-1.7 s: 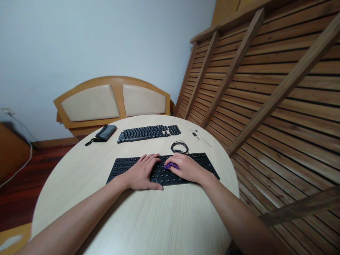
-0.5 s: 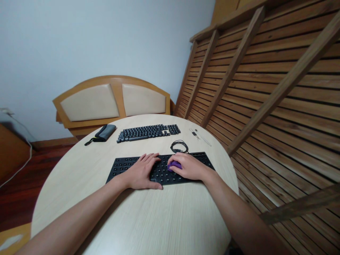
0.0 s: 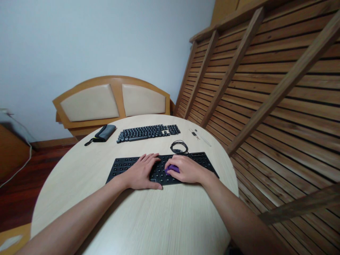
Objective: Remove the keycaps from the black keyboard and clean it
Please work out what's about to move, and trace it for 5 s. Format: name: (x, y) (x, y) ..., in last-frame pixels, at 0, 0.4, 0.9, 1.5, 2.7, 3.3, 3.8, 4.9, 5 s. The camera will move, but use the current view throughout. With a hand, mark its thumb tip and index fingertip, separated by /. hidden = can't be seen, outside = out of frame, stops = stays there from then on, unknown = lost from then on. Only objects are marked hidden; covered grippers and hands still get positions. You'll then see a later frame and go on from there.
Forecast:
purple cleaning cloth: (173, 169) (172, 172) (169, 171) (167, 175) (178, 164) (174, 154) (167, 159) (164, 159) (161, 158)
black wired keyboard without keycaps: (163, 170) (163, 170) (163, 170) (163, 170) (177, 168) stops
left hand: (162, 191)/(162, 162) (162, 191)/(161, 162) (162, 191)/(162, 162) (162, 191)/(162, 162) (158, 190)/(160, 161) (159, 189)/(160, 162) (159, 189)/(160, 161) (162, 164)/(164, 157) (160, 159)/(160, 158)
right hand: (168, 172)/(166, 170) (170, 178)/(166, 175) (165, 175)/(161, 170) (164, 179)/(158, 175) (174, 167)/(171, 164) (174, 156)/(169, 154) (168, 160)/(162, 157) (165, 156)/(163, 149) (164, 156)/(162, 151)

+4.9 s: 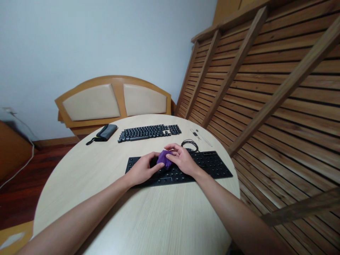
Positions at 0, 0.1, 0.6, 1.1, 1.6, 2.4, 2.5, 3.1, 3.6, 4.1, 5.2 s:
purple cleaning cloth: (165, 159) (162, 158) (164, 161) (166, 156) (164, 156) (121, 158) (122, 154) (129, 159) (155, 157) (158, 152) (176, 156)
left hand: (163, 163)/(165, 157) (161, 158)/(161, 158) (163, 163)/(166, 161) (165, 158)/(168, 156) (161, 158)/(164, 158) (120, 160)/(121, 161) (122, 156)/(123, 156) (128, 161)/(130, 162) (154, 157)/(156, 157) (156, 153)/(158, 152) (175, 157)/(175, 157)
right hand: (166, 156)/(164, 149) (165, 156)/(163, 151) (174, 152)/(172, 150) (174, 155)/(169, 155) (175, 156)/(169, 155) (175, 155)/(170, 155) (175, 156)/(170, 155) (175, 155)/(170, 155) (175, 156)/(170, 155) (178, 153)/(172, 151) (181, 152)/(176, 152)

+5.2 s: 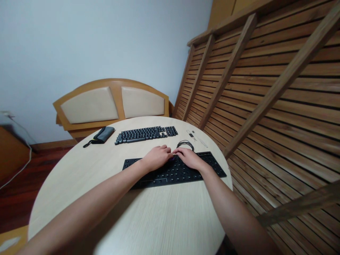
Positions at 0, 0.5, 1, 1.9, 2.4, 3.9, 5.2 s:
purple cleaning cloth: (171, 157) (139, 161) (124, 157) (119, 166) (126, 164) (180, 157) (152, 162)
left hand: (170, 158)/(170, 158) (137, 161)/(141, 162) (124, 157)/(126, 157) (118, 168)/(121, 168) (126, 167)/(126, 167) (180, 161)/(179, 160) (148, 164)/(149, 164)
right hand: (177, 153)/(171, 153) (177, 153)/(172, 154) (177, 153)/(171, 153) (177, 153)/(172, 153) (177, 153)/(172, 153) (181, 147)/(176, 147) (182, 148)/(177, 149)

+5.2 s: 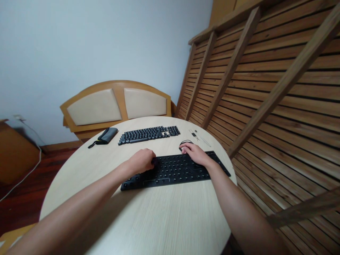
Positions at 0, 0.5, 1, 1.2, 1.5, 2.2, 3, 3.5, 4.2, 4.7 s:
purple cleaning cloth: (155, 161) (125, 164) (134, 166) (149, 166) (175, 165) (185, 167) (188, 177) (176, 176) (161, 177) (134, 179)
left hand: (151, 164)/(151, 164) (123, 167)/(123, 169) (134, 168)/(137, 167) (149, 168)/(151, 168) (175, 167)/(175, 166) (185, 168)/(183, 168) (188, 177)/(185, 176) (173, 175)/(173, 177) (160, 176)/(160, 178) (135, 176)/(136, 180)

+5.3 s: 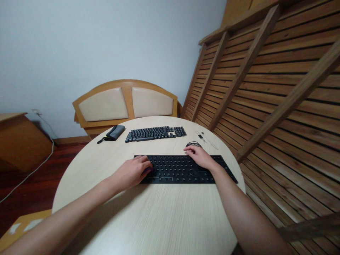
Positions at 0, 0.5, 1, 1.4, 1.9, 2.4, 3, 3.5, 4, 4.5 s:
purple cleaning cloth: (148, 170) (176, 170) (177, 170) (172, 170) (156, 169) (128, 169) (159, 164) (186, 166) (177, 167) (149, 165)
left hand: (149, 169)/(151, 170) (178, 171)/(177, 170) (174, 170)/(175, 172) (169, 169)/(169, 172) (153, 169)/(153, 173) (126, 169)/(125, 173) (159, 164)/(159, 165) (186, 166)/(185, 166) (174, 166)/(175, 167) (149, 165)/(152, 165)

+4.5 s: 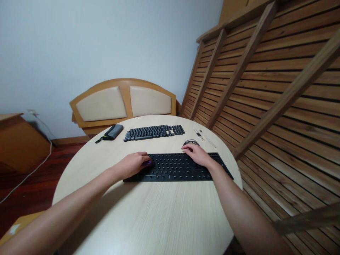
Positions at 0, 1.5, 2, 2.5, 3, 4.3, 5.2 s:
purple cleaning cloth: (148, 163) (159, 159) (164, 160) (162, 160) (194, 130) (208, 131) (208, 131)
left hand: (147, 163)/(151, 163) (161, 157)/(163, 157) (161, 158)/(164, 157) (159, 156)/(161, 155) (164, 168)/(163, 155) (152, 164)/(153, 154) (126, 141)/(126, 139)
right hand: (185, 150)/(181, 150) (175, 147)/(171, 149) (166, 157)/(166, 156) (161, 162)/(162, 152) (196, 129)/(195, 126) (181, 141)/(181, 138) (173, 153)/(174, 147)

